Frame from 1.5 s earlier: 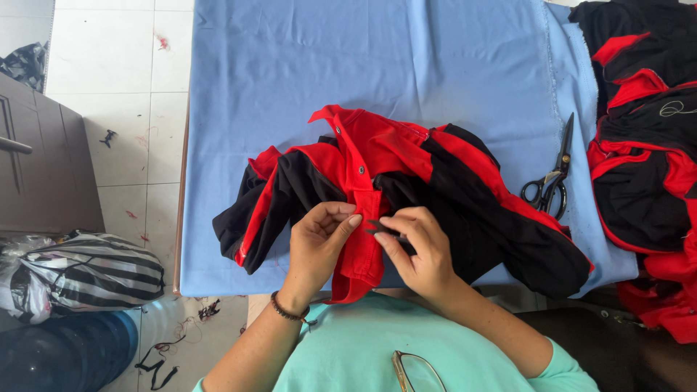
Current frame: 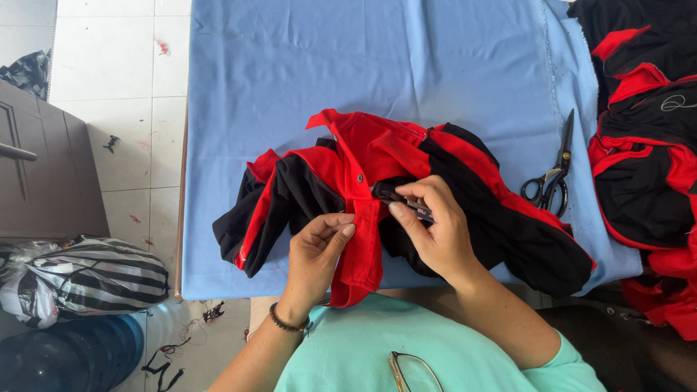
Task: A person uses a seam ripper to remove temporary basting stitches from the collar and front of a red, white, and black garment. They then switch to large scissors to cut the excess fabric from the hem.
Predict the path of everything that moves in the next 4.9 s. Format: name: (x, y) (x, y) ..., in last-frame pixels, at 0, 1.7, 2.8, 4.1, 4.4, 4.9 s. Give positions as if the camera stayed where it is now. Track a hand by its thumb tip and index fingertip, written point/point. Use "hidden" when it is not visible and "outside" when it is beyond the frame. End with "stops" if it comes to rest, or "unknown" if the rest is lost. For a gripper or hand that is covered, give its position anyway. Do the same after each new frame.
red, white and black garment: (403, 205) (431, 133) (435, 124) (395, 151) (370, 146) (391, 126)
small seam ripper / thread snips: (412, 206) hidden (400, 175) (526, 281) (523, 155) (465, 108)
left hand: (352, 225)/(352, 218) (276, 85)/(268, 60) (239, 188)/(202, 158) (170, 118)/(166, 115) (264, 116)/(266, 105) (449, 43)/(446, 23)

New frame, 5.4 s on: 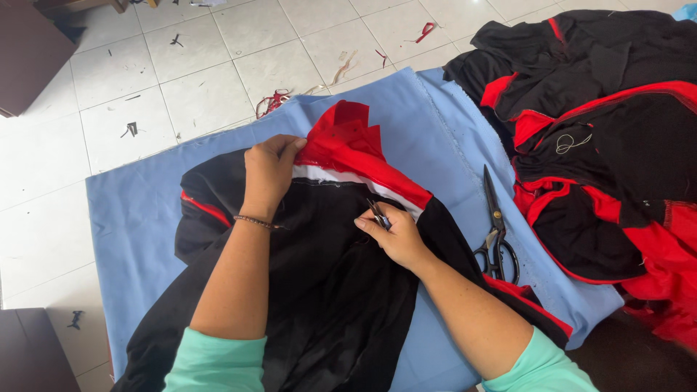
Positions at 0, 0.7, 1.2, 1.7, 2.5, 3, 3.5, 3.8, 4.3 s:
red, white and black garment: (310, 248) (311, 262) (305, 270) (306, 268) (309, 276) (301, 312) (311, 296) (315, 298) (303, 289)
small seam ripper / thread snips: (379, 215) (342, 182) (311, 153) (319, 149) (373, 235) outside outside outside outside
left hand: (304, 141)/(304, 146) (269, 134)/(270, 140) (289, 134)/(289, 139) (255, 128)/(259, 132) (181, 351)/(167, 336) outside outside (131, 349)/(134, 351) (87, 352)/(73, 344)
right hand: (357, 221)/(360, 223) (358, 194)/(348, 177) (318, 158)/(323, 149) (323, 151)/(325, 144) (362, 240)/(369, 232) outside outside (427, 335)/(425, 343) outside

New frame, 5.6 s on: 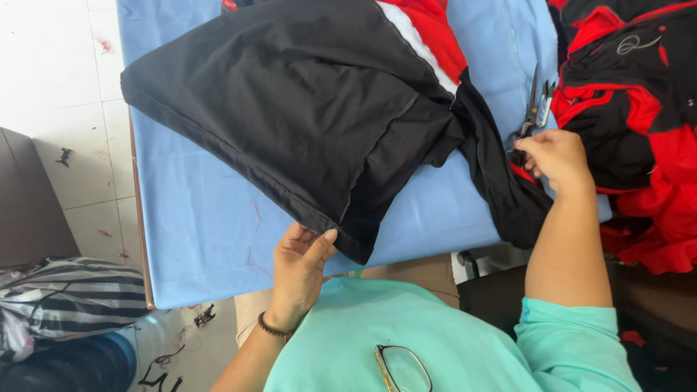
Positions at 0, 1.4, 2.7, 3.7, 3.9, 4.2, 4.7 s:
large black scissors: (530, 120) (401, 244) (390, 241) (384, 235) stops
left hand: (332, 233)/(329, 218) (338, 230)/(335, 230) (335, 231)/(335, 226) (334, 229)/(322, 207) (334, 230)/(321, 207) (341, 233)/(317, 201) (329, 229)/(315, 203)
right hand: (522, 143)/(527, 146) (408, 284)/(430, 272) (394, 283)/(420, 269) (389, 274)/(412, 266) (391, 271)/(415, 265) (386, 271)/(411, 263) (385, 270)/(408, 264)

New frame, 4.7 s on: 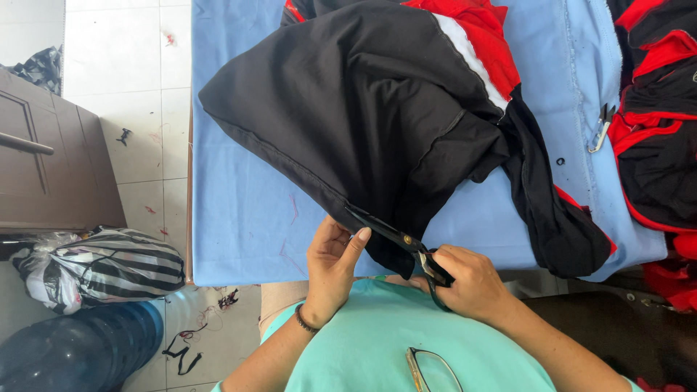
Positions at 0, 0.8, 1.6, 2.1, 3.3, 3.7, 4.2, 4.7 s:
large black scissors: (411, 242) (408, 243) (406, 240) (404, 238) (397, 238) (393, 237) (388, 232) (387, 232)
left hand: (363, 231)/(353, 204) (365, 234)/(352, 206) (356, 227)/(355, 213) (354, 227)/(353, 214) (347, 229)/(345, 215) (343, 229)/(339, 214) (340, 229)/(336, 217) (336, 227)/(333, 215)
right hand: (413, 279)/(438, 276) (405, 284)/(431, 275) (405, 281)/(436, 274) (404, 279)/(437, 274) (398, 281)/(428, 270) (394, 281)/(423, 269) (391, 274)/(420, 264) (391, 274)/(419, 264)

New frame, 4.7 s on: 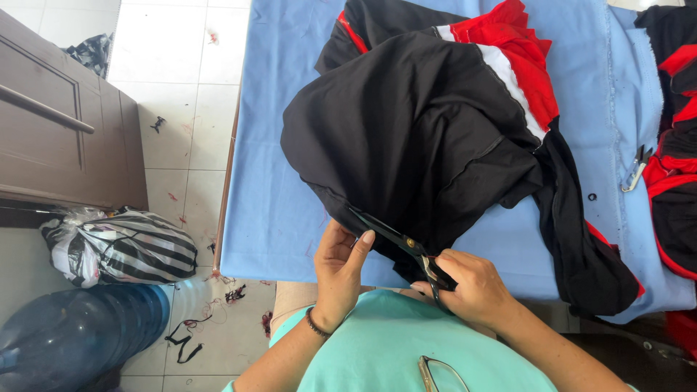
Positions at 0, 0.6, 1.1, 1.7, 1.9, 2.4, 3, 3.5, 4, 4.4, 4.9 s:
red, white and black garment: (441, 133) (443, 132) (443, 133) (439, 132) (444, 133) (495, 166) (486, 163) (423, 154) (417, 168) (414, 169) (416, 162)
large black scissors: (413, 245) (411, 247) (409, 247) (432, 213) (450, 181) outside outside (483, 260) (478, 297) (485, 323) (476, 302)
left hand: (370, 233)/(368, 220) (365, 232)/(366, 227) (364, 234)/(363, 230) (398, 226)/(387, 236) (388, 199)/(372, 174) (333, 64)/(286, 25) (296, 93)/(318, 61) (308, 240)/(300, 230) (400, 266)/(401, 261) (410, 282)/(400, 268) (407, 278)/(402, 267)
right hand: (413, 286)/(442, 280) (411, 290)/(443, 281) (409, 288)/(441, 279) (394, 252)/(421, 244) (409, 223)/(427, 219) outside (683, 287)/outside (460, 298)/(478, 299) (452, 346)/(482, 336) (477, 365)/(507, 350) (469, 340)/(503, 328)

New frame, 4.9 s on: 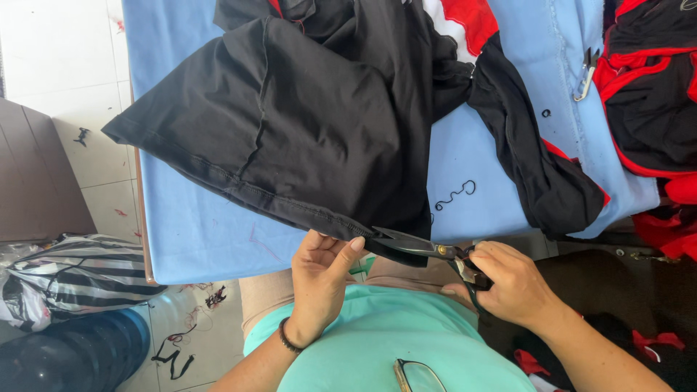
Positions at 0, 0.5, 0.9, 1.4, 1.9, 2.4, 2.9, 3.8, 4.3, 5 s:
large black scissors: (444, 250) (441, 247) (441, 247) (434, 250) (423, 249) (416, 249) (409, 246) (393, 242) (389, 242) (384, 243)
left hand: (361, 242)/(353, 230) (368, 245)/(349, 254) (368, 244)/(358, 246) (370, 248)/(360, 248) (354, 246)/(353, 237) (352, 248)/(350, 245) (357, 251)/(348, 241) (341, 249)/(332, 241) (327, 247)/(322, 232) (319, 247)/(318, 235)
right hand: (443, 290)/(475, 271) (439, 283)/(475, 267) (443, 280)/(478, 269) (434, 286)/(467, 272) (426, 286)/(461, 274) (420, 287)/(453, 271) (412, 283)/(447, 270) (397, 283)/(431, 266) (393, 284)/(425, 266) (387, 288)/(419, 265)

